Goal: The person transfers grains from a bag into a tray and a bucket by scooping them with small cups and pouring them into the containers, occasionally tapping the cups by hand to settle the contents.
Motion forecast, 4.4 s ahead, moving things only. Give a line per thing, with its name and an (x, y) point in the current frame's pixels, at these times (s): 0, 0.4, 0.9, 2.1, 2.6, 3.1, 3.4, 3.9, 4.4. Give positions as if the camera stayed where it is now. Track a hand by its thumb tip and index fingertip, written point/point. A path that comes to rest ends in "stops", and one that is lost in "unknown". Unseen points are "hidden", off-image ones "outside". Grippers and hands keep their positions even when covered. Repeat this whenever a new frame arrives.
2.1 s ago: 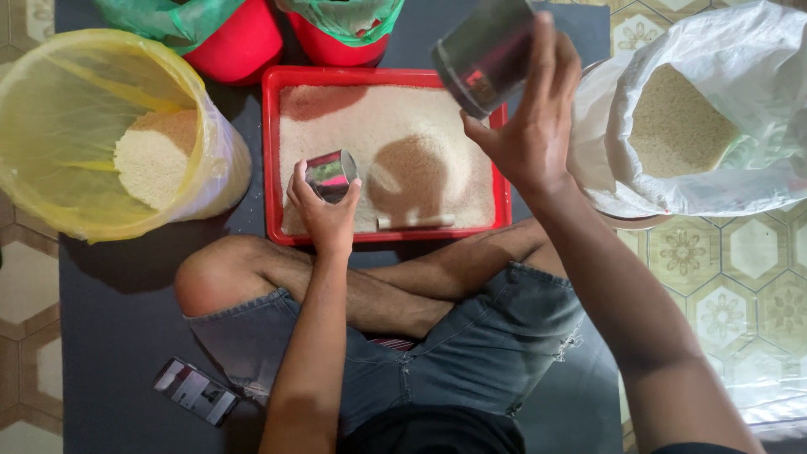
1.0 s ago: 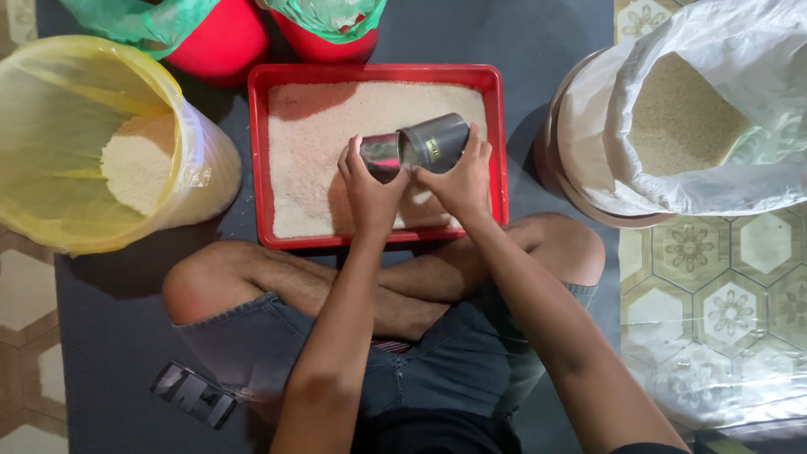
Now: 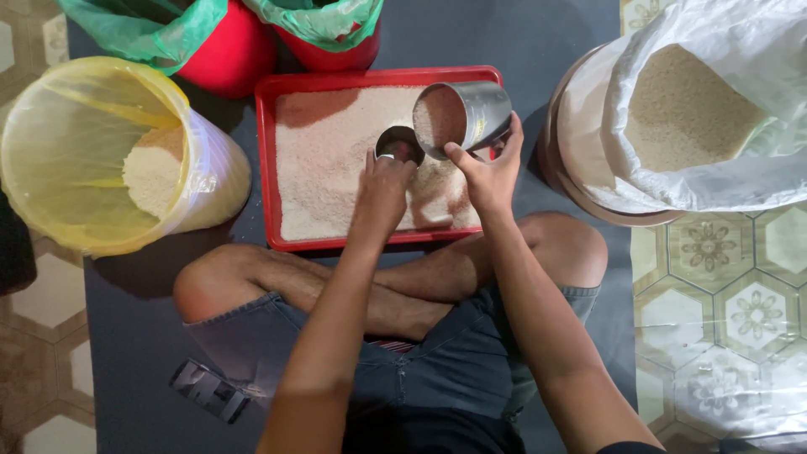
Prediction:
large dark metal cup: (462, 117) (456, 115) (450, 117) (439, 114) (433, 115) (414, 114) (413, 116) (442, 97) (452, 161)
white leveling tube: (425, 223) (425, 223) (413, 224) (324, 201) (370, 182) (363, 176) (360, 183) (323, 190) (320, 190)
left hand: (400, 180)/(411, 176) (394, 202)/(390, 182) (389, 232)/(376, 222) (337, 204)/(319, 181) (382, 190)/(380, 163) (368, 188)/(368, 165) (363, 184)/(360, 166) (341, 178)/(328, 173) (304, 190)/(294, 187)
right hand: (447, 146)/(514, 115) (431, 156)/(515, 107) (421, 163)/(507, 106) (409, 168)/(493, 99) (407, 169)/(486, 96) (400, 169)/(459, 94) (399, 172)/(459, 92) (425, 153)/(489, 81) (430, 192)/(483, 142)

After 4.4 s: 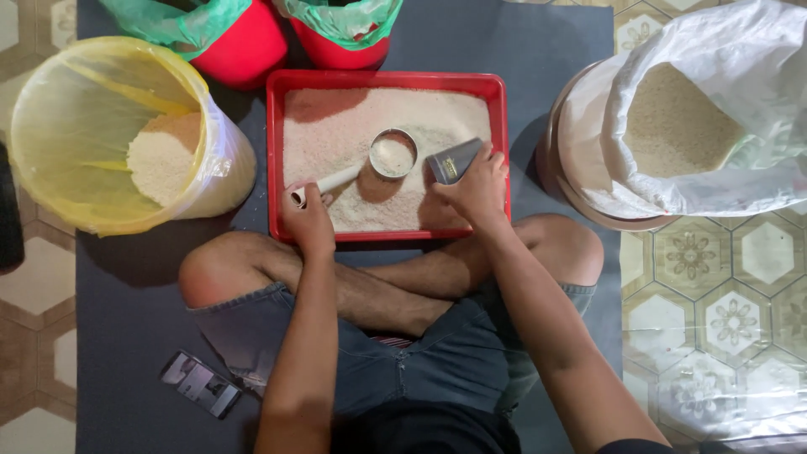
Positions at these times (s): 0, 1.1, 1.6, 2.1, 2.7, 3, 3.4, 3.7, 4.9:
large dark metal cup: (456, 161) (458, 113) (439, 106) (430, 104) (427, 99) (423, 97) (435, 98) (474, 130) (478, 126)
white leveling tube: (328, 183) (313, 164) (320, 149) (339, 159) (336, 165) (342, 169) (340, 169) (346, 163) (400, 161)
left hand: (312, 183)/(302, 179) (308, 183)/(307, 181) (339, 183)/(320, 173) (349, 191)/(330, 173) (349, 192)/(335, 175) (351, 194)/(338, 177) (350, 196)/(335, 178) (350, 193)/(338, 172) (385, 182)/(378, 168)
right hand: (434, 191)/(487, 144) (447, 145)/(514, 102) (413, 157)/(498, 83) (403, 162)/(483, 83) (402, 158)/(480, 76) (405, 157)/(477, 76) (416, 156)/(488, 89) (466, 146)/(522, 126) (497, 125)/(488, 139)

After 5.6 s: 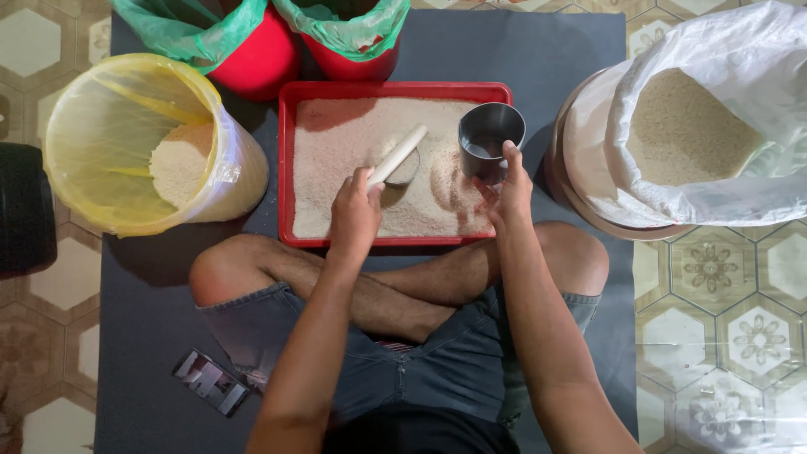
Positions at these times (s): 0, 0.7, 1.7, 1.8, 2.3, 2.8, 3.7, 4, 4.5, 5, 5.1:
small shiny steel cup: (396, 163) (396, 163) (396, 163) (396, 163) (396, 163) (399, 157) (219, 120) (137, 116) (121, 123) (111, 131) (113, 129)
white leveling tube: (396, 158) (374, 146) (425, 205) (416, 214) (408, 228) stops
left hand: (383, 184)/(373, 169) (366, 178)/(357, 166) (398, 226)/(397, 209) (392, 231)/(392, 217) (399, 221)/(383, 192) (423, 174)/(377, 130) (251, 123)/(162, 95) (144, 111)/(74, 94) (87, 113)/(80, 100) (63, 121)/(80, 103) (61, 121)/(80, 103)

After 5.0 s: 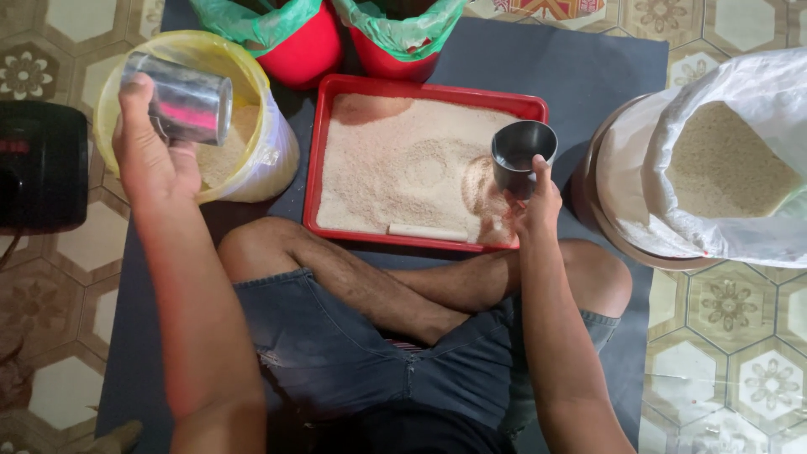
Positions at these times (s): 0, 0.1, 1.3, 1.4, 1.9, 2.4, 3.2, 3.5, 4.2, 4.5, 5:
large dark metal cup: (523, 155) (523, 156) (519, 158) (521, 157) (522, 157) (525, 156) (527, 157) (527, 158) (490, 158) (482, 167) (513, 154)
small shiny steel cup: (179, 100) (181, 98) (170, 95) (170, 94) (180, 90) (179, 90) (325, 127) (378, 175) (403, 182) (430, 167) (388, 149)
left hand: (136, 86)/(148, 73) (134, 85)/(148, 72) (117, 80)/(135, 73) (115, 79)/(134, 73) (121, 76)/(141, 70) (121, 77)/(141, 70) (325, 101)/(310, 98) (374, 156)/(350, 160) (424, 202)/(382, 161) (456, 185)/(408, 158) (413, 167)/(356, 137)
right hand: (542, 160)/(531, 162) (543, 160)/(531, 161) (539, 161)/(526, 163) (539, 161)/(527, 163) (541, 161)/(528, 164) (541, 161)/(529, 163) (539, 150)/(553, 175) (528, 153)/(566, 173) (462, 186)/(523, 145) (460, 187)/(508, 158) (496, 160)/(548, 162)

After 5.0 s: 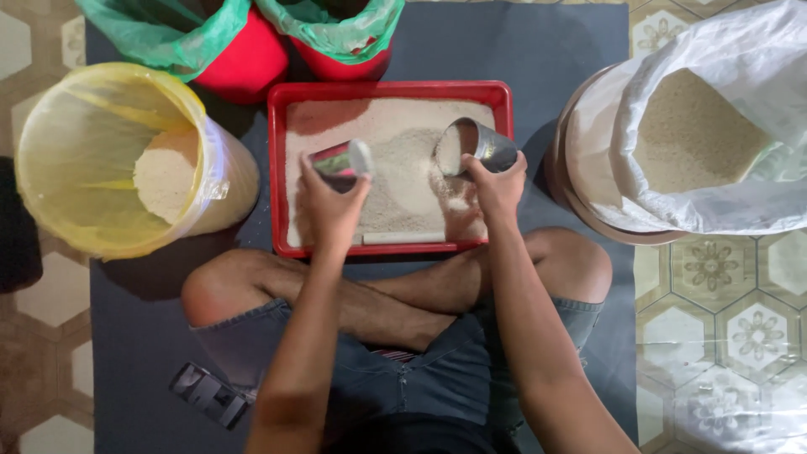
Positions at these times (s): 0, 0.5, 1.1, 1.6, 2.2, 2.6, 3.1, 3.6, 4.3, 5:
large dark metal cup: (475, 148) (453, 163) (466, 142) (465, 134) (462, 131) (461, 129) stops
small shiny steel cup: (340, 163) (400, 170) (381, 180) (399, 168) (388, 177) stops
white leveling tube: (403, 237) (403, 237) (403, 237) (403, 237) (403, 237) (415, 238) (410, 232) (387, 202) (351, 182) (362, 184)
left hand: (370, 179)/(305, 153) (424, 192)/(369, 149) (388, 195)/(393, 197) (404, 193)/(410, 197) (395, 218)/(386, 203) (396, 243)/(389, 228) (389, 235)/(393, 220) (372, 221)/(372, 203) (361, 210)/(353, 195) (394, 206)/(381, 190)
right hand: (458, 157)/(513, 151) (431, 187)/(485, 150) (463, 154)/(490, 147) (451, 160)/(512, 128) (440, 165)/(515, 120) (436, 168)/(517, 118) (434, 169)/(516, 115) (432, 171)/(516, 110) stops

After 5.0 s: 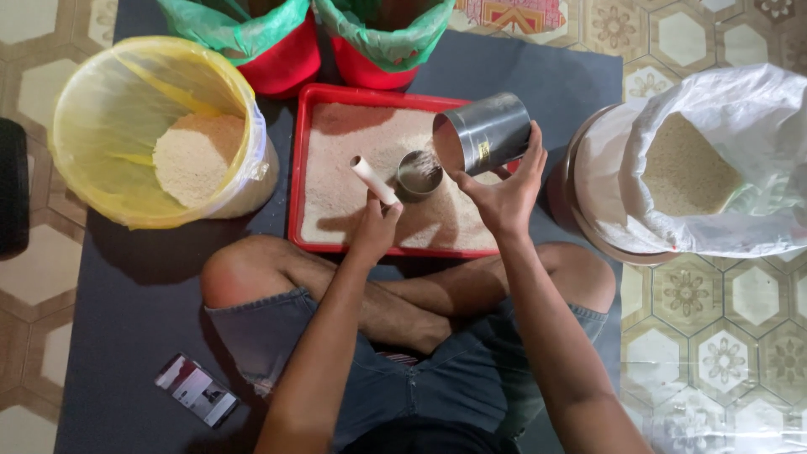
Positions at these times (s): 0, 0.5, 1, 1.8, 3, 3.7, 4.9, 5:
large dark metal cup: (483, 134) (484, 131) (489, 126) (489, 125) (481, 128) (475, 129) (508, 139) (509, 154)
right hand: (450, 177)/(536, 124) (453, 175)/(538, 118) (457, 174)/(544, 114) (460, 174)/(545, 114) (449, 179)/(534, 116) (442, 178)/(526, 112) (469, 186)/(555, 135) (477, 190)/(551, 142)

